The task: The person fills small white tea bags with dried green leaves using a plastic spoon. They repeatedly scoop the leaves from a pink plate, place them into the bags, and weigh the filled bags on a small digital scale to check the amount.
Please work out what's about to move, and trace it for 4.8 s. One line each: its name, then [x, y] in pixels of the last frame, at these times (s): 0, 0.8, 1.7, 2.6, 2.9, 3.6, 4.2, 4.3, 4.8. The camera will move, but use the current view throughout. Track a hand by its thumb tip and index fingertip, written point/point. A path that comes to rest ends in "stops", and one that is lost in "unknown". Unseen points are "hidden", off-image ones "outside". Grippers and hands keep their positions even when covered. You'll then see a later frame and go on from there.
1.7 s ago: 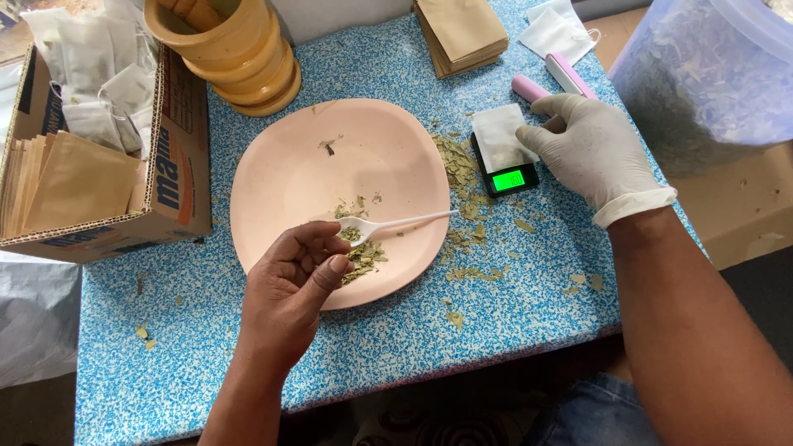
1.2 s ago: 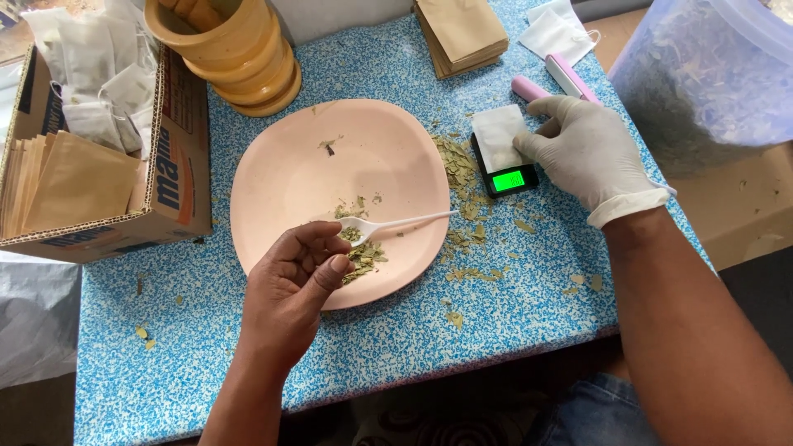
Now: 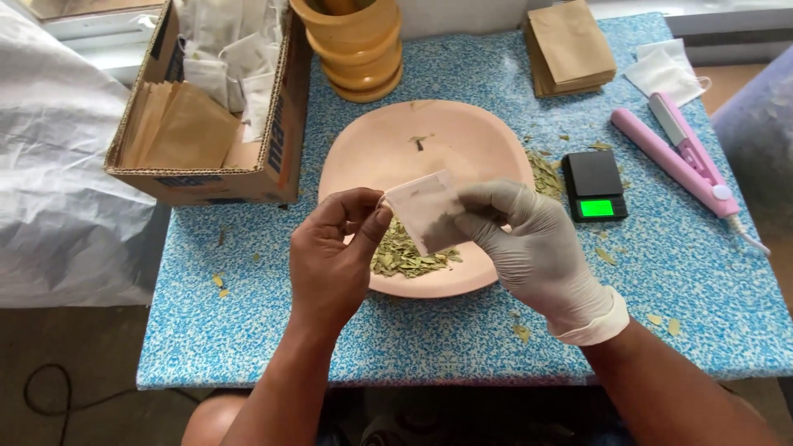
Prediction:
white tea bag with leaves: [428, 212] [409, 216] [382, 210] [382, 207] [383, 209] [397, 217] [405, 227] [406, 222] [416, 209]
white plastic spoon: [455, 227] [455, 227] [455, 227] [465, 192] [465, 189] [473, 180] [457, 221] [463, 215] [474, 205]
left hand: [389, 213]/[385, 200] [383, 215]/[387, 201] [376, 214]/[359, 186] [361, 207]/[365, 206] [361, 209]/[367, 213] [383, 218]/[383, 208] [392, 221]/[400, 197] [396, 228]/[396, 190] [403, 237]/[394, 204]
right hand: [450, 224]/[446, 199] [431, 228]/[427, 209] [461, 224]/[462, 191] [476, 199]/[483, 195] [476, 182]/[488, 192] [485, 190]/[493, 169] [472, 222]/[470, 205] [475, 223]/[475, 202] [485, 211]/[486, 195]

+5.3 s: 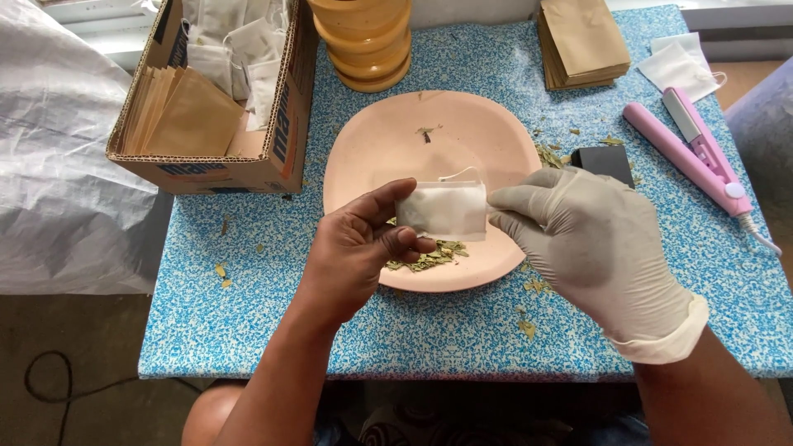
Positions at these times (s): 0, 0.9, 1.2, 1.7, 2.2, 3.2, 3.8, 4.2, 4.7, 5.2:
white tea bag with leaves: [441, 211] [438, 202] [434, 201] [423, 195] [404, 182] [403, 169] [435, 214] [434, 210] [445, 198] [439, 206]
white plastic spoon: [483, 204] [481, 204] [480, 206] [481, 200] [491, 190] [441, 231] stops
left hand: [416, 234]/[412, 186] [413, 233]/[410, 184] [406, 228]/[403, 179] [398, 223]/[394, 177] [380, 211]/[374, 171] [379, 206]/[356, 166] [426, 227]/[429, 208] [429, 228]/[439, 211] [425, 226]/[427, 187] [361, 198]/[330, 164]
right hand: [495, 215]/[489, 199] [488, 222]/[484, 204] [487, 218]/[486, 208] [498, 214]/[492, 196] [510, 201]/[502, 185] [451, 228]/[441, 183] [464, 214]/[458, 204] [453, 223]/[453, 201] [476, 210]/[478, 184] [466, 219]/[466, 196]

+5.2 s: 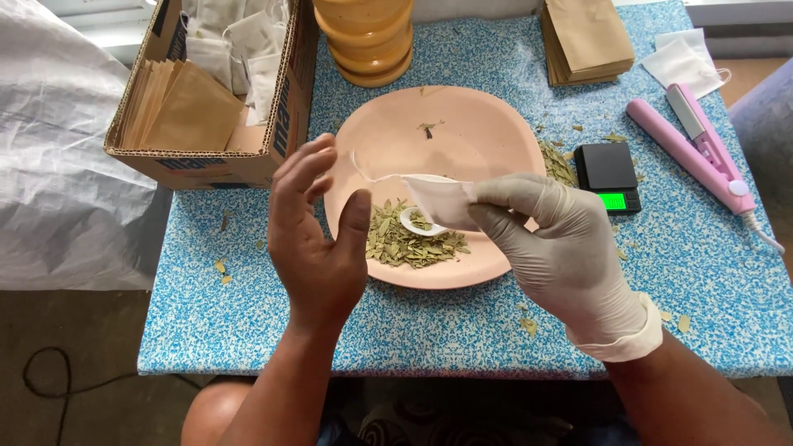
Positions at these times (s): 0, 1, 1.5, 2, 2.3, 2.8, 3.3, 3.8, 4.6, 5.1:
white tea bag with leaves: [441, 202] [435, 200] [420, 213] [435, 210] [446, 210] [440, 217] [434, 225] [428, 229] [432, 225] [420, 215]
left hand: [362, 194]/[332, 159] [410, 209]/[403, 205] [412, 212]/[397, 205] [430, 220]/[423, 209] [430, 225]/[439, 209] [438, 227]/[439, 211] [427, 223]/[419, 205] [424, 220]/[404, 186] [416, 217]/[398, 190] [406, 210]/[388, 184]
right hand: [468, 215]/[469, 193] [461, 214]/[460, 190] [442, 226]/[433, 218] [450, 220]/[455, 178] [446, 217]/[446, 180] [455, 206]/[451, 200] [449, 211]/[441, 196] [447, 221]/[439, 212] [457, 212]/[465, 162] [634, 155]/[617, 127]

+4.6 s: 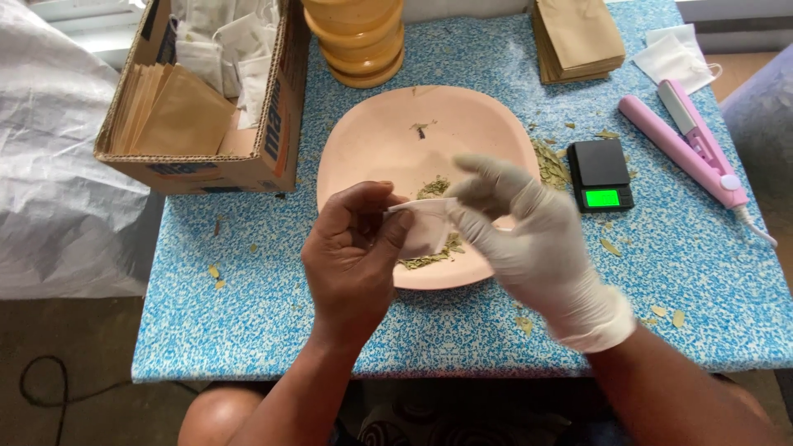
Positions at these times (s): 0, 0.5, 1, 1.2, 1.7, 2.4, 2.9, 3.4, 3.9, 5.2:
white tea bag with leaves: [424, 225] [410, 216] [405, 217] [405, 217] [405, 217] [402, 215] [402, 215] [403, 216] [402, 216] [416, 233]
left hand: [407, 218]/[389, 191] [398, 211]/[379, 185] [394, 211]/[374, 187] [395, 211]/[375, 187] [394, 211]/[374, 187] [392, 210]/[372, 186] [392, 210]/[372, 185] [391, 210]/[372, 186] [391, 211]/[371, 187] [401, 217]/[378, 200]
right hand: [449, 212]/[455, 161] [624, 151]/[608, 124] [618, 158]/[597, 138] [618, 159]/[595, 136] [615, 156]/[595, 132] [639, 157]/[619, 128] [637, 178]/[619, 155] [644, 171]/[618, 158] [645, 169]/[621, 152] [438, 242]/[432, 219]

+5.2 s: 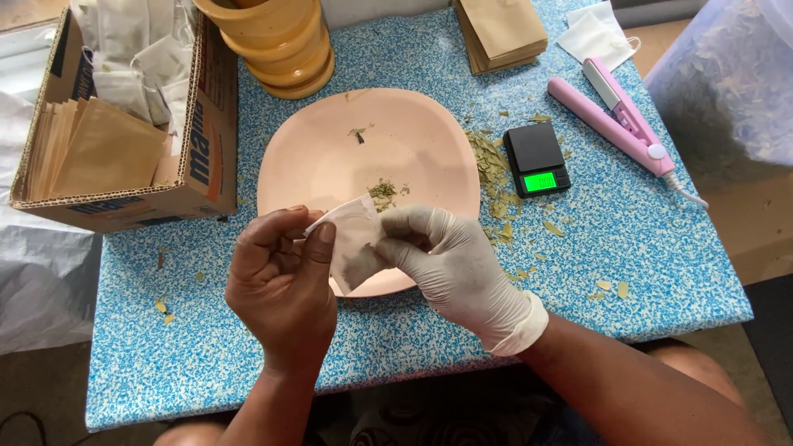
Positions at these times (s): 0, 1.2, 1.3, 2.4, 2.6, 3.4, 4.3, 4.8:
white tea bag with leaves: [352, 242] [551, 102] [547, 107] [534, 138] stops
left hand: [329, 229]/[301, 215] [325, 229]/[301, 194] [325, 229]/[301, 194] [327, 230]/[304, 194] stops
right hand: [375, 247]/[369, 225] [566, 123]/[571, 103] [564, 127]/[569, 109] [568, 130]/[563, 132] [575, 120]/[568, 123] stops

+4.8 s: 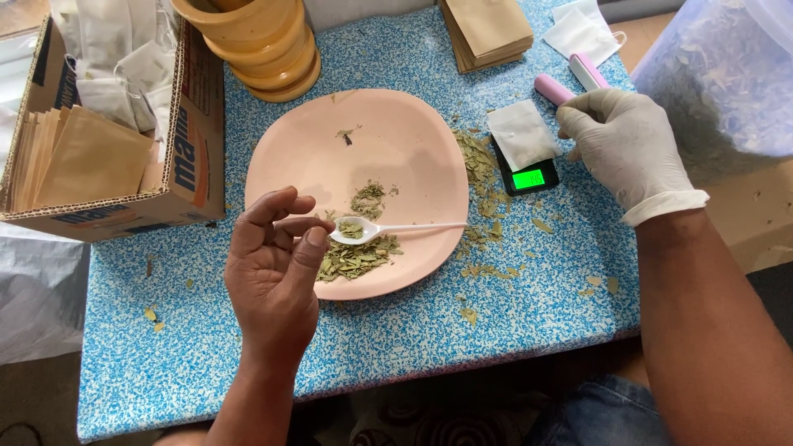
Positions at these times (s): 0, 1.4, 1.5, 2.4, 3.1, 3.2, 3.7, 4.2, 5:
white tea bag with leaves: [523, 135] [523, 135] [523, 135] [522, 134] [521, 133] [527, 130] [480, 112] [314, 229] [252, 219]
left hand: [318, 233]/[295, 198] [319, 233]/[297, 198] [319, 234]/[296, 199] [318, 233]/[296, 199] [320, 233]/[297, 201] [318, 232]/[296, 200] [300, 227]/[280, 195] [303, 228]/[300, 202] [240, 222]/[242, 207]
right hand: [562, 116]/[556, 124] [560, 116]/[554, 121] [561, 116]/[553, 122] [544, 133]/[545, 131] [548, 140]/[549, 125] [554, 140]/[549, 119] [507, 122]/[503, 102] [352, 235]/[343, 209] [389, 237]/[407, 223]

